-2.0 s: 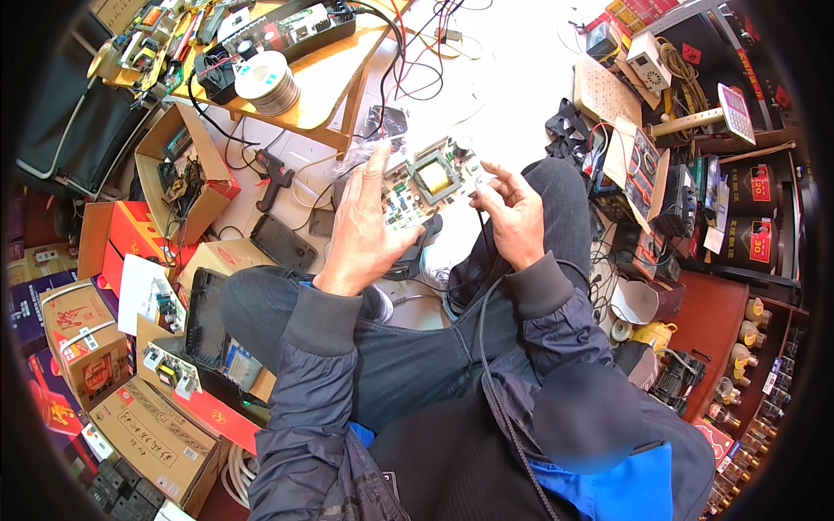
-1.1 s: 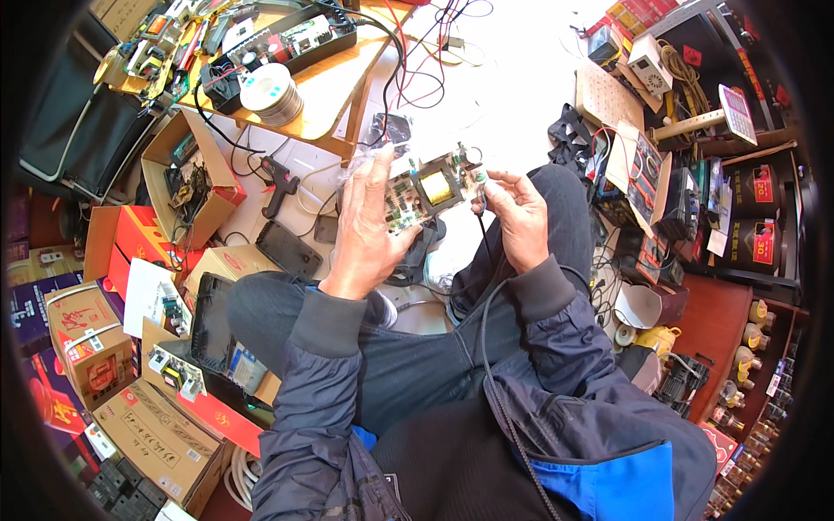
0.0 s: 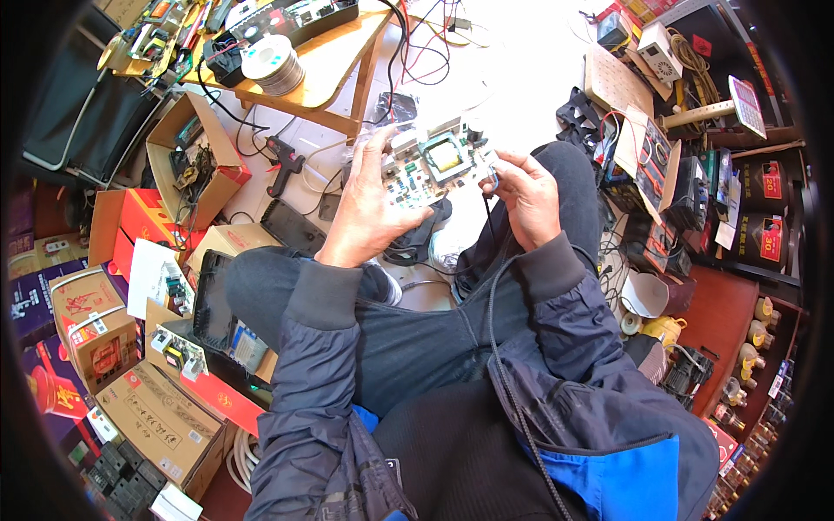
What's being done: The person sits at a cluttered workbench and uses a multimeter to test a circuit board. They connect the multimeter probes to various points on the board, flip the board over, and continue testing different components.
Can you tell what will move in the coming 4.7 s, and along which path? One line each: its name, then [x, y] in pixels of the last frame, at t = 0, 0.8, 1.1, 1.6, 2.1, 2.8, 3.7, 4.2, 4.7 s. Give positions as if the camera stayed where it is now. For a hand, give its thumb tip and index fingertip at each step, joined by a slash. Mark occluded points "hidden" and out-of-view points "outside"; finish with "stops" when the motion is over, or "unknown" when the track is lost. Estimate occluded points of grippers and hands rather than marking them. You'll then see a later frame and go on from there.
circuit board with yellow transformer: [437, 165] [424, 158] [424, 162] [366, 136] [316, 91] [313, 80] [303, 83] stops
left hand: [429, 212]/[394, 125] [400, 217]/[360, 146] [390, 218]/[358, 146] [343, 209]/[288, 128] [306, 165]/[260, 101] [303, 146]/[256, 95] [297, 151]/[252, 104] [238, 147]/[213, 124] [220, 86]/[210, 77]
right hand: [501, 166]/[493, 155] [503, 159]/[495, 143] [502, 160]/[493, 142] [469, 131]/[455, 112] [420, 84]/[408, 76] [410, 64]/[401, 59] [392, 66]/[390, 58] [449, 67]/[446, 58] [458, 51]/[483, 55]

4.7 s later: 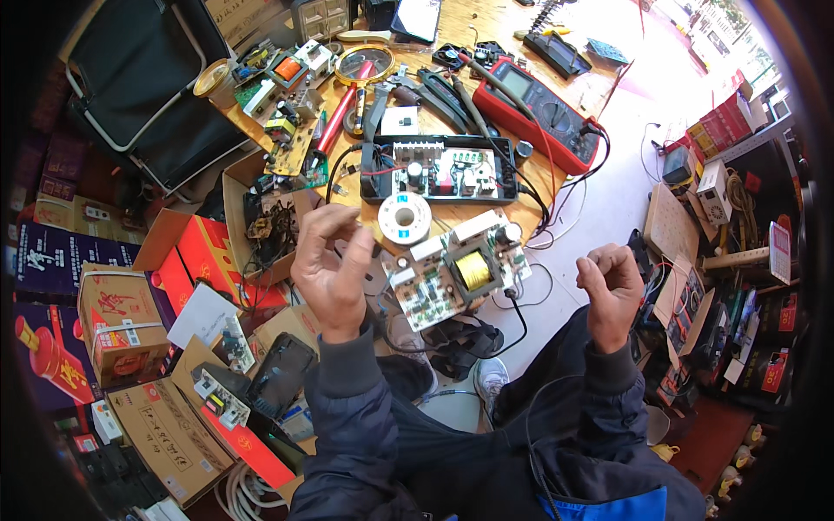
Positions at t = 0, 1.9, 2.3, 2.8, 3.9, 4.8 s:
solder wire spool: [404, 218] [338, 219] [280, 149] [386, 85] [420, 77] [420, 77]
left hand: [366, 233]/[353, 212] [358, 238]/[326, 201] [297, 159]/[269, 128] [405, 93]/[374, 74] [383, 181]/[369, 142] [368, 170]/[353, 151]
right hand: [579, 263]/[596, 271] [538, 212]/[541, 187] [551, 216]/[556, 191] [569, 230]/[575, 204] [530, 205]/[532, 180] [504, 198]/[520, 177]

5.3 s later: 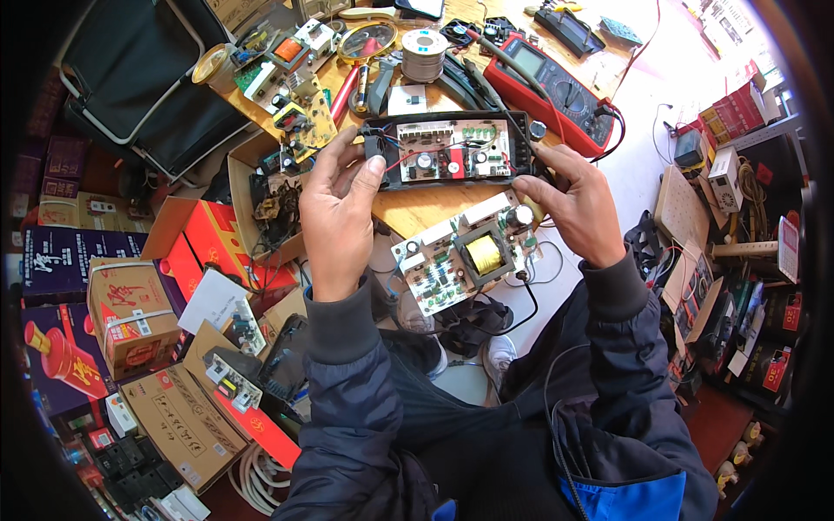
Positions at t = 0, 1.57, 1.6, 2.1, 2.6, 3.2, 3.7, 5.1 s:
left hand: [378, 160]/[355, 131] [385, 167]/[356, 125] [385, 165]/[356, 125] [381, 156]/[359, 126] [376, 154]/[357, 126] [371, 162]/[351, 128] [376, 166]/[352, 130] [374, 165]/[360, 149]

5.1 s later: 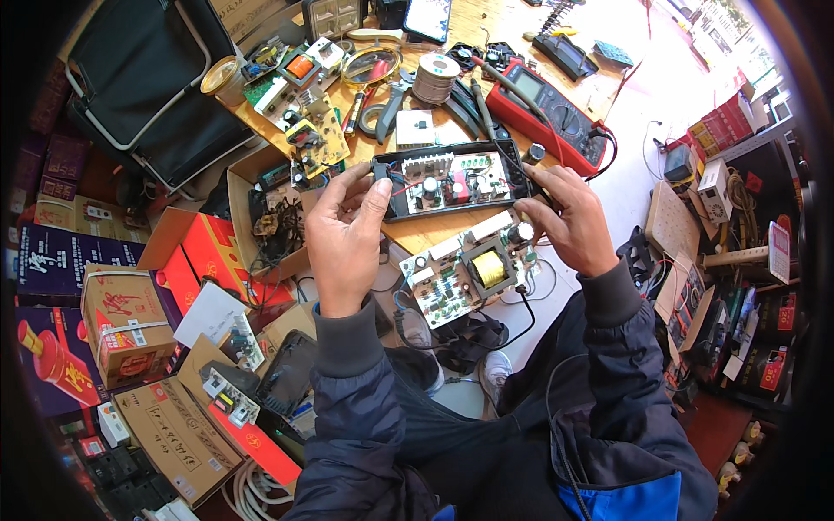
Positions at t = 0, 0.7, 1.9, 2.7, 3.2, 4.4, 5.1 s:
red-tipped multimeter probe: [508, 86] [508, 86] [496, 75] [649, 144] [617, 337] [627, 347] [579, 382]
black-tipped multimeter probe: [483, 109] [483, 109] [483, 109] [639, 139] [585, 322] [429, 354] [470, 369]
left hand: [384, 184]/[368, 168] [381, 177]/[372, 163] [291, 183]/[300, 170] [309, 187]/[320, 172] [572, 349]/[612, 308] [472, 336]/[458, 323] [511, 354]/[506, 339]
right hand: [525, 204]/[531, 168] [528, 194]/[529, 173] [505, 92]/[515, 86] [649, 186]/[645, 147] [597, 363]/[605, 325] [614, 345]/[615, 324] [559, 363]/[557, 345]

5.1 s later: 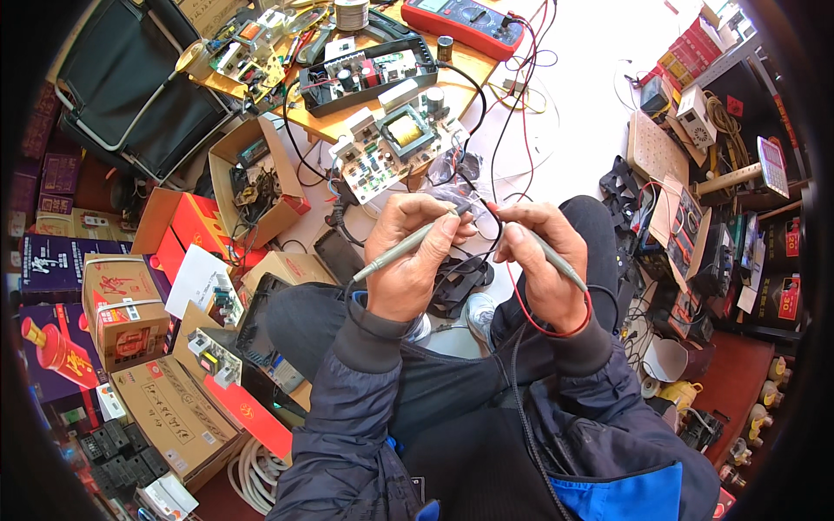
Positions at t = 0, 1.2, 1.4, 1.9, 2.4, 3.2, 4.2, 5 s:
red-tipped multimeter probe: [540, 247] [542, 253] [550, 247] [522, 210] [480, 221] stops
black-tipped multimeter probe: [408, 245] [401, 244] [403, 243] [428, 232] [464, 234] stops
left hand: [449, 220]/[443, 208] [440, 219]/[434, 209] [439, 217]/[433, 208] [470, 214]/[459, 172] [496, 220]/[496, 189] [500, 226]/[502, 198] stops
right hand: [512, 231]/[505, 211] [508, 236]/[499, 217] [520, 227]/[508, 203] [521, 221]/[516, 172] [511, 29]/[503, 17] [472, 15]/[481, 12] [489, 17]/[477, 16] [485, 17]/[476, 12]

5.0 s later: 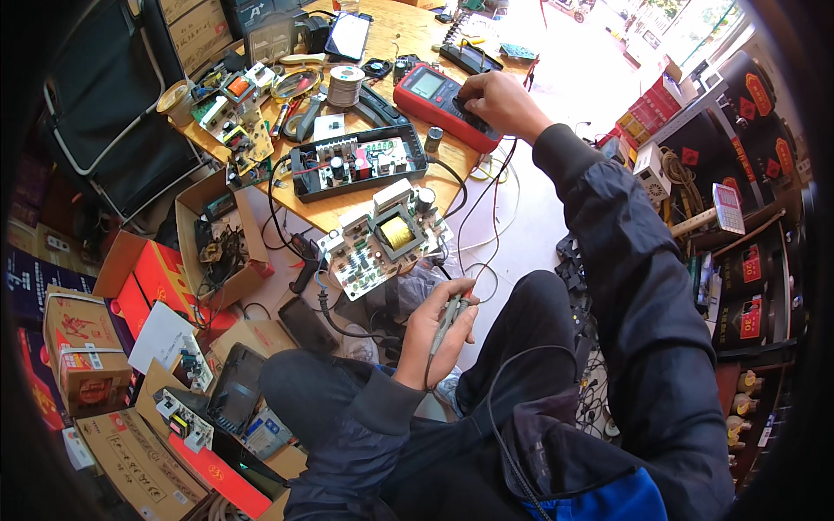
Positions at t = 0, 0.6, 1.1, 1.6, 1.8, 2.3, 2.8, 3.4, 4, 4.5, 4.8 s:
red-tipped multimeter probe: [457, 314] [454, 306] hidden hidden hidden [490, 301] [491, 309] [492, 313] [501, 302] stops
black-tipped multimeter probe: [444, 323] [444, 318] [457, 318] [471, 322] [472, 316] [477, 303] [479, 283] stops
left hand: [473, 311]/[473, 286] [470, 304]/[468, 276] [464, 305]/[465, 264] [475, 309]/[478, 263] [474, 312]/[474, 262] [481, 315]/[471, 253] [493, 305]/[496, 297] [492, 302]/[494, 301] stops
right hand: [470, 102]/[462, 94] [489, 288]/[484, 273] [479, 317]/[481, 305] [470, 327]/[466, 293] [486, 322]/[477, 291] [480, 322]/[481, 314] [479, 324]/[481, 312] [486, 320]/[481, 314] [488, 318]/[487, 309] stops

